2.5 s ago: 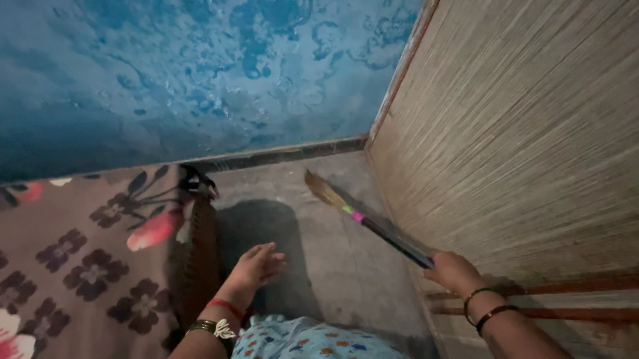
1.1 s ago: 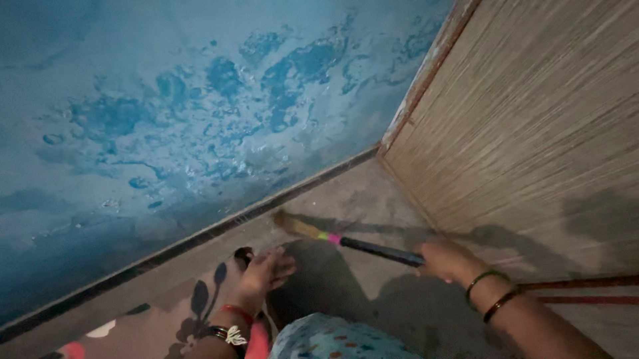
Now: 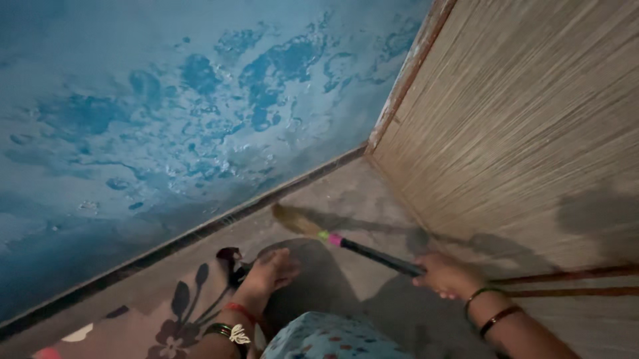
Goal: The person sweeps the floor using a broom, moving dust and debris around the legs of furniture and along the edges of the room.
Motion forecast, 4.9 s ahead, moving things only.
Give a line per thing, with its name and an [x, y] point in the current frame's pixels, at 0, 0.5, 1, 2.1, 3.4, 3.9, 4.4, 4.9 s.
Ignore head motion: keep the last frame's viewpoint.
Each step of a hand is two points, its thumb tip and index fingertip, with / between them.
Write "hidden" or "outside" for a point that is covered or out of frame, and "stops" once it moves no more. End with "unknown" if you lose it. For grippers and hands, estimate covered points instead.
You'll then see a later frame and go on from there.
grass broom with black and pink handle: [357, 248] [384, 252] [413, 246] [403, 236] [374, 198] [383, 222] [387, 211] [441, 210]
left hand: [282, 249]/[290, 253] [298, 256]/[302, 258] [325, 260]/[330, 255] [322, 219]/[328, 222] [317, 206]/[320, 211] [314, 203]/[314, 210] [330, 200]/[335, 204] [399, 191]/[392, 201]
right hand: [416, 281]/[416, 272] [420, 296]/[426, 295] [443, 283]/[443, 279] [468, 277]/[456, 264] [391, 223]/[390, 226] [372, 237]/[370, 241] [390, 229]/[386, 232] [445, 233]/[439, 236]

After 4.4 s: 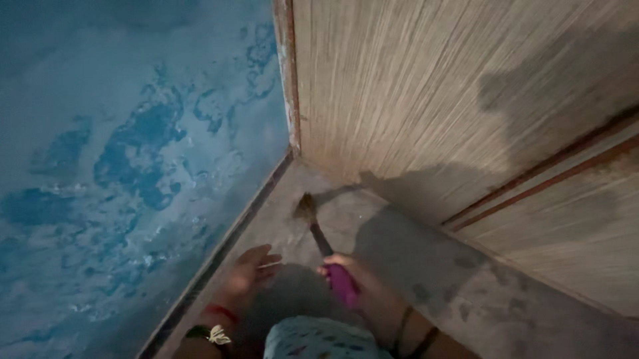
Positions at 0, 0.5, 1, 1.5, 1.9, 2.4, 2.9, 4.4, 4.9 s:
grass broom with black and pink handle: [321, 241] [373, 224] [428, 298] outside outside outside outside [483, 347] outside
left hand: [260, 250]/[269, 248] [326, 218]/[325, 226] [422, 237]/[417, 247] [483, 312]/[469, 318] [512, 335]/[496, 343] [531, 354]/[519, 358] [544, 336]/[531, 341] [560, 274]/[550, 285] [559, 265]/[549, 277]
right hand: [331, 260]/[328, 264] [383, 248]/[379, 251] [433, 350]/[438, 337] outside outside outside outside outside outside

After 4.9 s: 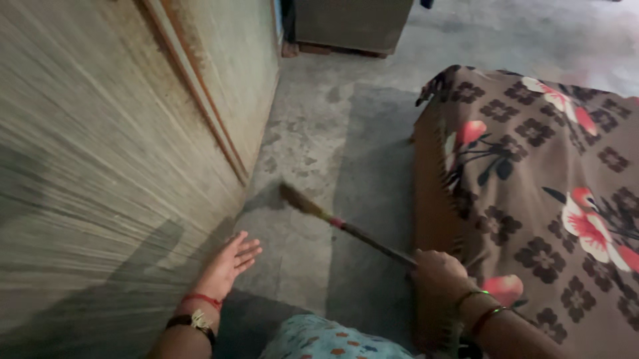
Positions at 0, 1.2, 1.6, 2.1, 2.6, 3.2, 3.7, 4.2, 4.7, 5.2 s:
grass broom with black and pink handle: [355, 233] [354, 220] [364, 236] [296, 220] [268, 264] [295, 242] [294, 238] [342, 305] [327, 283] [363, 280]
left hand: [239, 234]/[248, 235] [385, 230]/[391, 254] [373, 254]/[381, 271] [236, 223]/[228, 225] [212, 247]/[207, 230] [234, 244]/[225, 233] [246, 248]/[238, 243] [293, 296]/[287, 284] [284, 288]/[278, 280] [319, 275]/[315, 265]
right hand: [413, 273]/[420, 259] [379, 271]/[382, 257] [355, 321]/[343, 300] [368, 276]/[363, 270] [397, 271]/[389, 274] [408, 274]/[399, 276] [448, 259]/[434, 255] [471, 278]/[461, 268] [485, 300]/[472, 292] [476, 281]/[461, 274]

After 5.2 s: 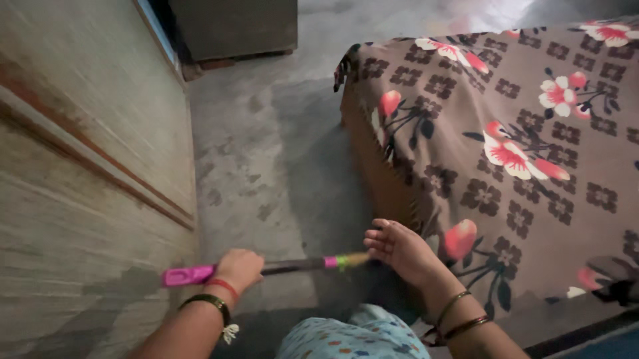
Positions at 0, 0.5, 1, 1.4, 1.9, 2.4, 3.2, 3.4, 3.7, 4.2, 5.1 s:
grass broom with black and pink handle: [305, 264] [288, 235] [290, 207] [259, 211] [279, 169] [296, 134] [333, 218] [337, 187] [325, 195] [357, 184] [339, 183]
left hand: [259, 278]/[253, 270] [245, 245]/[242, 245] [247, 231]/[238, 227] [229, 239]/[218, 239] [280, 207]/[280, 210] [311, 158]/[313, 165] [242, 216]/[245, 219] [241, 215]/[244, 220] [252, 211]/[252, 215] [254, 204]/[255, 207] [256, 193]/[259, 198]
right hand: [389, 224]/[377, 223] [393, 183]/[380, 186] [381, 159]/[370, 163] [363, 160]/[354, 164] [322, 180]/[318, 200] [323, 174]/[323, 172] [379, 210]/[362, 211] [379, 200]/[377, 194] [378, 201]/[372, 193] [404, 194]/[396, 188] [381, 186]/[379, 183]

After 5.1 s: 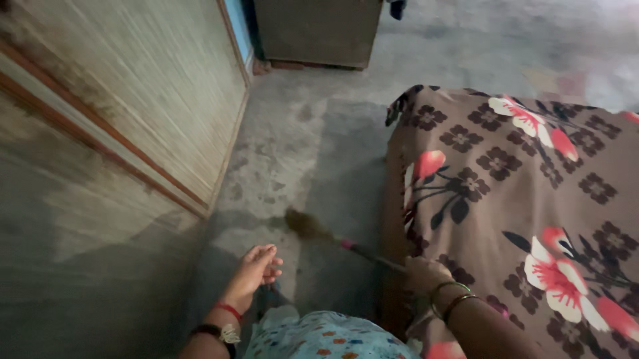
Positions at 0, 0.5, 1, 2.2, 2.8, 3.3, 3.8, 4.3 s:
grass broom with black and pink handle: [365, 253] [348, 251] [345, 287] [366, 257] [313, 278] [316, 238] [303, 246] [324, 207]
left hand: [271, 248]/[275, 250] [268, 233]/[273, 237] [254, 229]/[259, 234] [242, 247]/[247, 249] [219, 236]/[225, 236] [211, 232]/[219, 233] [219, 218]/[225, 222] [241, 211]/[247, 216]
right hand: [410, 276]/[411, 268] [392, 282]/[395, 274] [392, 309]/[394, 306] [403, 297]/[409, 293] [354, 300]/[363, 299] [355, 267]/[362, 266] [341, 256]/[347, 256] [363, 227]/[368, 227]

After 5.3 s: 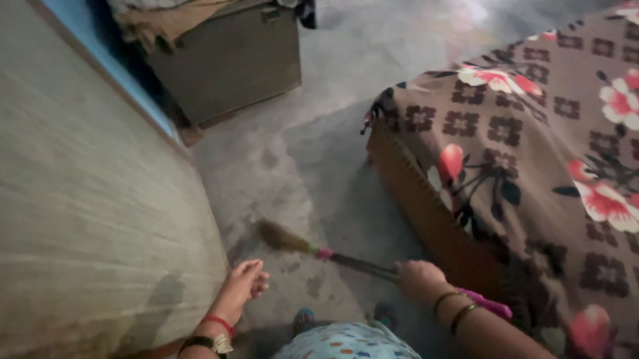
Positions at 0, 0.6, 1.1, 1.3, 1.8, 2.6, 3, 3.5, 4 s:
grass broom with black and pink handle: [347, 261] [394, 269] [409, 289] [374, 274] [441, 253] [404, 263] [395, 267] [421, 260] [385, 220]
left hand: [258, 265]/[263, 266] [276, 257]/[279, 258] [292, 253]/[295, 255] [296, 252]/[298, 254] [296, 252]/[300, 254] [282, 263]/[287, 266] [285, 262]/[289, 265] [293, 244]/[296, 247] [291, 228]/[295, 231]
right hand: [402, 280]/[401, 269] [450, 311]/[452, 305] [453, 317]/[455, 322] [422, 302]/[423, 304] [479, 296]/[484, 299] [435, 308]/[440, 308] [428, 300]/[429, 302] [448, 303]/[449, 307] [413, 248]/[413, 250]

